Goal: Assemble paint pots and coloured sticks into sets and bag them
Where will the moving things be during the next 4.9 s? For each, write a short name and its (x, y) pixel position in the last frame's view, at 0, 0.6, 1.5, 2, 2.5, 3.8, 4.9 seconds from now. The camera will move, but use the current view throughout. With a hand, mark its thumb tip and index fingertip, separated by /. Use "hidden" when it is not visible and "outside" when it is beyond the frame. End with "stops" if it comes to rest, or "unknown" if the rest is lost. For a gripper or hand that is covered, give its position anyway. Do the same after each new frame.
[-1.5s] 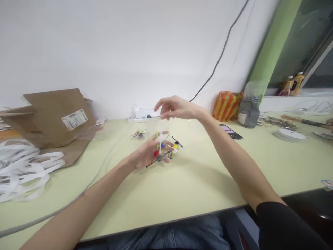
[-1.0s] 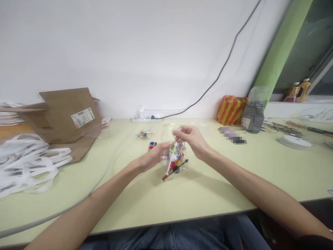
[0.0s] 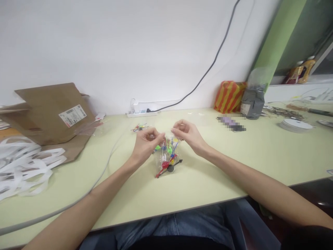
clear bag of paint pots and sticks: (168, 156) (177, 118) (163, 122) stops
yellow paint pot: (175, 140) (175, 140) (175, 140) (175, 140) (175, 140) (170, 138) (166, 139)
left hand: (165, 135)/(159, 142) (145, 132)/(150, 126) (139, 137)/(145, 126) (136, 137)/(145, 121) (152, 143)/(169, 132) (169, 143)/(170, 135) (166, 144)/(164, 144)
right hand: (172, 131)/(174, 134) (182, 109)/(182, 113) (174, 121)/(172, 116) (183, 129)/(180, 123) (177, 137)/(173, 138) (173, 138)/(170, 138) (170, 141)/(168, 142)

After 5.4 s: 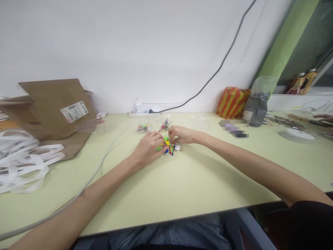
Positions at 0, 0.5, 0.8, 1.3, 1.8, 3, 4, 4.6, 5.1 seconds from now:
black paint pot with black stick: (179, 139) (179, 139) (179, 139) (179, 139) (179, 139) (179, 139) (191, 132) stops
yellow paint pot: (168, 143) (167, 142) (166, 140) (169, 142) (171, 142) (186, 134) (187, 138) stops
yellow stick: (171, 141) (170, 128) (181, 123) (165, 144) (166, 143) (187, 133) (185, 138) hidden hidden
left hand: (167, 146)/(167, 146) (166, 145)/(166, 145) (165, 144)/(167, 140) (170, 145)/(173, 139) (173, 147)/(175, 140) (163, 142)/(169, 133) (163, 142)/(168, 140) (168, 144)/(172, 134) (174, 150)/(175, 140)
right hand: (174, 143)/(172, 147) (176, 129)/(175, 134) (184, 123)/(181, 127) (171, 142)/(172, 145) (172, 141)/(174, 145) (185, 132)/(186, 134) (187, 136)/(187, 137) (178, 148)/(176, 152) (176, 148)/(177, 150)

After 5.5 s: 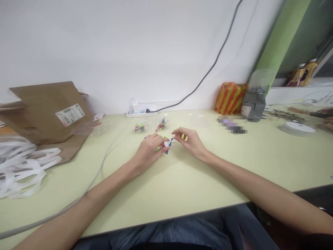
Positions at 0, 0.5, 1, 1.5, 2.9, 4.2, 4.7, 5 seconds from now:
white paint pot: (166, 144) (163, 142) (164, 140) (162, 138) (165, 141) stops
white stick: hidden hidden (184, 133) (163, 138) (164, 142) (158, 140) stops
left hand: (169, 147)/(170, 145) (166, 145)/(164, 142) (166, 143)/(167, 139) (168, 142)/(166, 137) (169, 144)/(169, 141) (168, 141)/(167, 142) (168, 142)/(168, 142) (168, 141)/(166, 139)
right hand: (174, 137)/(172, 137) (173, 142)/(173, 144) (180, 130)/(179, 133) (171, 138)/(175, 142) (171, 140)/(175, 143) (242, 127)/(241, 127) (246, 126)/(246, 123) (223, 121)/(221, 118)

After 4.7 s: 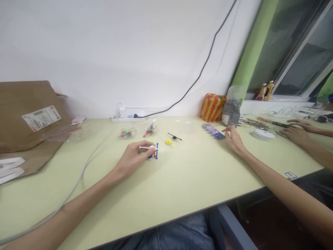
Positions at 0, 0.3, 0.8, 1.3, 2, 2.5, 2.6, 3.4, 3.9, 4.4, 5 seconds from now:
white paint pot: (152, 147) (151, 148) (154, 149) (162, 142) (169, 147) stops
white stick: (147, 148) (146, 147) (152, 146) (156, 141) hidden hidden hidden hidden hidden hidden hidden
blue paint pot: (150, 157) (150, 157) (150, 157) (150, 157) (150, 157) (150, 156) (150, 156) (151, 150) (153, 152) (152, 150) (167, 147)
blue stick: (157, 151) (157, 151) (157, 151) (157, 151) (157, 151) (157, 152) (158, 154) (156, 151) (150, 154) (148, 151) (164, 147)
left hand: (157, 148)/(157, 148) (156, 147)/(155, 146) (157, 150)/(155, 149) (149, 146)/(152, 139) (146, 148)/(151, 150) (153, 160)/(153, 157) (152, 160)/(153, 158) (156, 153)/(157, 152) (160, 158)/(161, 153) (158, 152)/(161, 151) (152, 149)/(156, 137)
right hand: (226, 133)/(225, 130) (206, 128)/(205, 126) (156, 153)/(154, 150) (164, 143)/(165, 144) (167, 146)/(163, 143) (160, 150)/(156, 151) (160, 151)/(157, 153) (160, 147)/(161, 149) (156, 151)/(162, 149) (158, 149)/(160, 148) (166, 150)/(167, 149)

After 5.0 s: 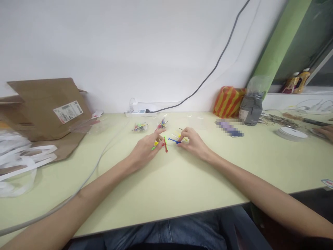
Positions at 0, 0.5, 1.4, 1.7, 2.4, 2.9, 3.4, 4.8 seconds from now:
red paint pot: (162, 144) (162, 144) (156, 135) (156, 135) (155, 135) (156, 133) (155, 132) (163, 137)
red stick: (165, 144) (165, 144) (165, 144) (168, 148) (166, 145) (165, 159) (166, 145) (158, 135)
left hand: (163, 142)/(167, 131) (154, 139)/(160, 138) (159, 134)/(159, 131) (158, 132)/(159, 133) (160, 134)/(160, 134) (160, 136)/(160, 133) (157, 132)/(158, 130) (166, 140)/(167, 135)
right hand: (177, 144)/(178, 143) (175, 142)/(171, 140) (163, 140)/(162, 139) (165, 144)/(165, 146) (169, 136)/(168, 139) (166, 156)/(168, 157) (173, 146)/(172, 148) (164, 141)/(163, 141)

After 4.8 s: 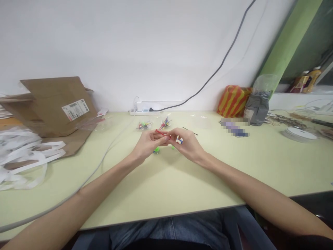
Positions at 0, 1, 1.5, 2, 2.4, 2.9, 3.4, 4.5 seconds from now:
red paint pot: (168, 135) (184, 152) (184, 152) (184, 152) (184, 152) (184, 152) (184, 152) hidden
red stick: (163, 133) (178, 153) stops
green paint pot: hidden (166, 134) (166, 133) (161, 130) (158, 131) (162, 131) (167, 136) (165, 137)
green stick: (173, 147) (173, 147) (173, 147) (173, 142) (171, 142) (165, 126) (162, 136) (162, 135)
left hand: (171, 138)/(172, 133) (154, 136)/(162, 134) (168, 135)/(169, 131) (165, 133)/(161, 129) (160, 128)/(160, 130) (164, 132)/(164, 130) (170, 138)/(169, 133) (170, 138)/(170, 136)
right hand: (169, 139)/(167, 139) (167, 136)/(166, 136) (168, 133)/(168, 134) (175, 139)/(174, 142) (173, 140)/(171, 142) (172, 129)/(175, 132) (169, 133)/(173, 135) (167, 139)/(165, 140)

